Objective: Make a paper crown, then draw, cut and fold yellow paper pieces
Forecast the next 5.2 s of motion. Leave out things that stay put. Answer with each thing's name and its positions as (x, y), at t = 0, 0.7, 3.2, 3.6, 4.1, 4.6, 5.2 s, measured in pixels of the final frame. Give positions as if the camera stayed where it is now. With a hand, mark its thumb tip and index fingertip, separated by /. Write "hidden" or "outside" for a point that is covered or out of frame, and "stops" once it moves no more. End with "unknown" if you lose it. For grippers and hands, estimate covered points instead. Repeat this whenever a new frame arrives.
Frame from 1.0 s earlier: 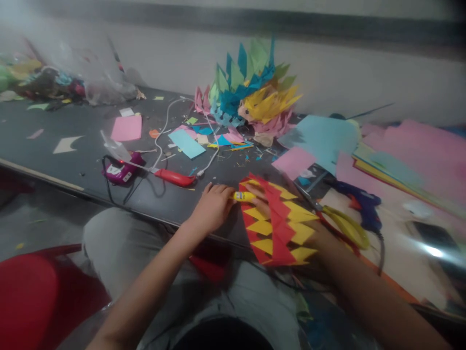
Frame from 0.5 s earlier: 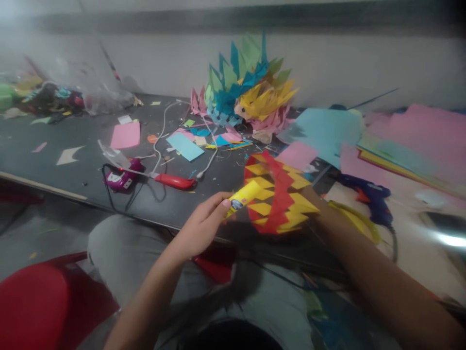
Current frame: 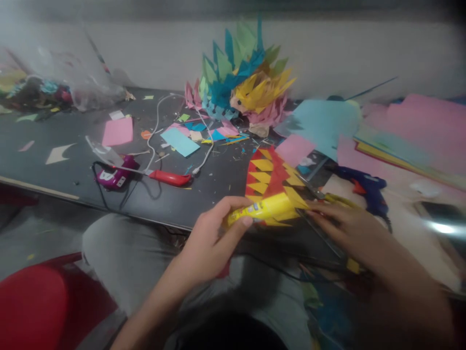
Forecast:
yellow glue stick: (261, 209) (300, 235) (290, 243) (298, 236) (300, 236) (296, 240) (306, 234)
left hand: (248, 218)/(252, 206) (279, 245)/(281, 237) (265, 234)/(276, 242) (272, 235)/(281, 246) (281, 259)/(293, 264) (285, 237)/(290, 239) (281, 241)/(290, 251)
right hand: (311, 211)/(300, 207) (305, 243)/(314, 218) (288, 250)/(295, 239) (285, 245)/(313, 228) (295, 244)/(321, 238) (279, 254)/(303, 240) (292, 245)/(338, 230)

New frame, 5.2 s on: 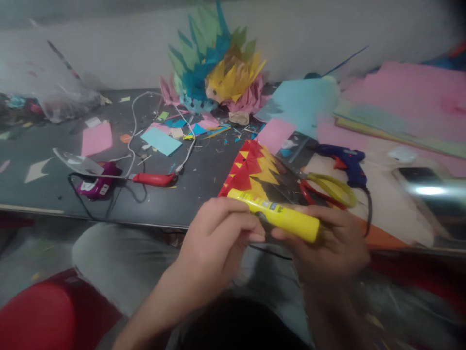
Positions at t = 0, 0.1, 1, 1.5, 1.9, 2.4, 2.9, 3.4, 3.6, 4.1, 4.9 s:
yellow glue stick: (274, 214) (272, 214) (264, 226) (262, 219) (263, 216) (262, 211) (260, 215) (260, 213) (261, 213) (262, 214) (258, 213)
left hand: (249, 224)/(258, 233) (252, 224)/(259, 228) (266, 240)/(277, 225) (255, 214)/(268, 206) (263, 219)/(272, 204) (258, 219)/(265, 203) (252, 209)/(264, 206) (244, 209)/(250, 212) (237, 202)/(242, 211) (249, 218)/(252, 217) (245, 218)/(247, 215)
right hand: (266, 227)/(301, 206) (265, 229)/(298, 207) (267, 243)/(278, 217) (265, 227)/(274, 207) (265, 221)/(279, 206) (269, 216)/(275, 200) (264, 217)/(271, 202) (263, 218)/(275, 201) (266, 216)/(276, 201) (264, 219)/(275, 201) (259, 221)/(275, 203)

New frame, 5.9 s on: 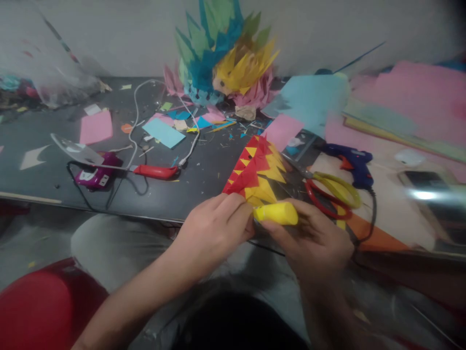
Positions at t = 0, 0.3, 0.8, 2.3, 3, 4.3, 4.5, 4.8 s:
yellow glue stick: (264, 213) (265, 213) (279, 213) (274, 219) (288, 211) (264, 224) stops
left hand: (248, 218)/(244, 223) (241, 210)/(244, 217) (204, 209)/(194, 227) (243, 235)/(226, 191) (180, 199)/(184, 195) (242, 220)/(246, 226) (249, 228)/(252, 224) (247, 224)/(251, 226)
right hand: (260, 219)/(276, 200) (263, 218)/(280, 201) (287, 219)/(304, 200) (287, 225)/(296, 209) (312, 216)/(306, 201) (262, 237)/(277, 211) (261, 237)/(278, 212) (257, 235)/(271, 212)

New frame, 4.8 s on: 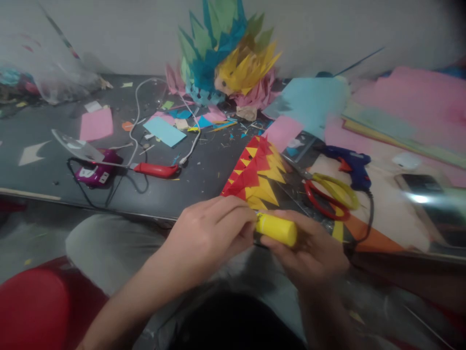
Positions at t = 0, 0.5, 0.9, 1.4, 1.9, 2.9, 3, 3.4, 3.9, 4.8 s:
yellow glue stick: (262, 223) (264, 223) (264, 222) (263, 223) (265, 220) (273, 215) (271, 215) (268, 215) (275, 220) (269, 217)
left hand: (248, 223)/(252, 225) (249, 221)/(252, 224) (249, 221)/(250, 219) (255, 228)/(250, 225) (245, 211)/(250, 219) (171, 234)/(167, 245) (161, 231)/(159, 239) (156, 223)/(155, 227) (234, 225)/(239, 218) (248, 216)/(255, 217)
right hand: (257, 234)/(272, 212) (259, 236)/(274, 213) (262, 235)/(277, 212) (258, 232)/(272, 211) (263, 232)/(279, 209) (279, 227)/(301, 207) (277, 226)/(299, 207) (273, 227)/(296, 207) (277, 232)/(299, 212) (273, 224)/(288, 204)

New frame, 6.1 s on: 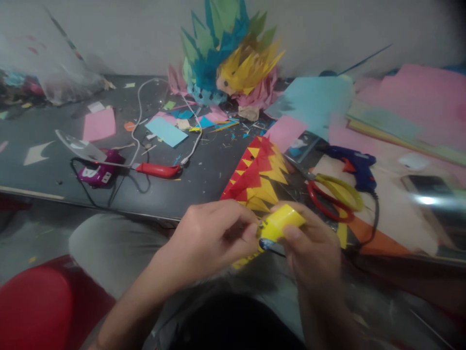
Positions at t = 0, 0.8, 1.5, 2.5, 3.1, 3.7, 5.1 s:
yellow glue stick: (267, 234) (278, 226) (283, 226) (283, 227) (279, 230) (278, 227) (280, 219)
left hand: (250, 226)/(250, 231) (157, 229)/(161, 230) (266, 233)/(277, 223) (260, 237)/(280, 231) (258, 231)/(267, 230) (258, 228)/(267, 224) (254, 226)/(264, 232)
right hand: (280, 221)/(271, 209) (303, 215)/(294, 211) (294, 236)/(303, 236) (276, 241)/(289, 246) (268, 239)/(278, 243) (267, 237)/(283, 240) (264, 235)/(288, 237)

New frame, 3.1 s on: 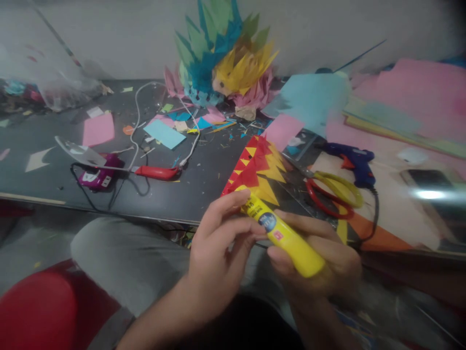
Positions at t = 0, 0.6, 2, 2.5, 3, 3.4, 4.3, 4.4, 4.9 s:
yellow glue stick: (275, 228) (275, 225) (276, 217) (285, 217) (275, 218) (260, 225) (257, 226) (260, 221) (271, 215)
left hand: (255, 230)/(264, 229) (255, 227)/(263, 223) (251, 225)/(261, 231) (218, 224)/(228, 234) (159, 229)/(157, 226) (245, 241)/(244, 225) (251, 228)/(258, 224) (252, 230)/(259, 223) (247, 224)/(252, 220)
right hand: (265, 238)/(275, 241) (264, 236)/(280, 239) (262, 234)/(285, 235) (306, 236)/(302, 231) (294, 234)/(294, 228) (265, 260)/(272, 233) (253, 243)/(266, 226) (255, 240)/(270, 227) (273, 246)/(286, 228)

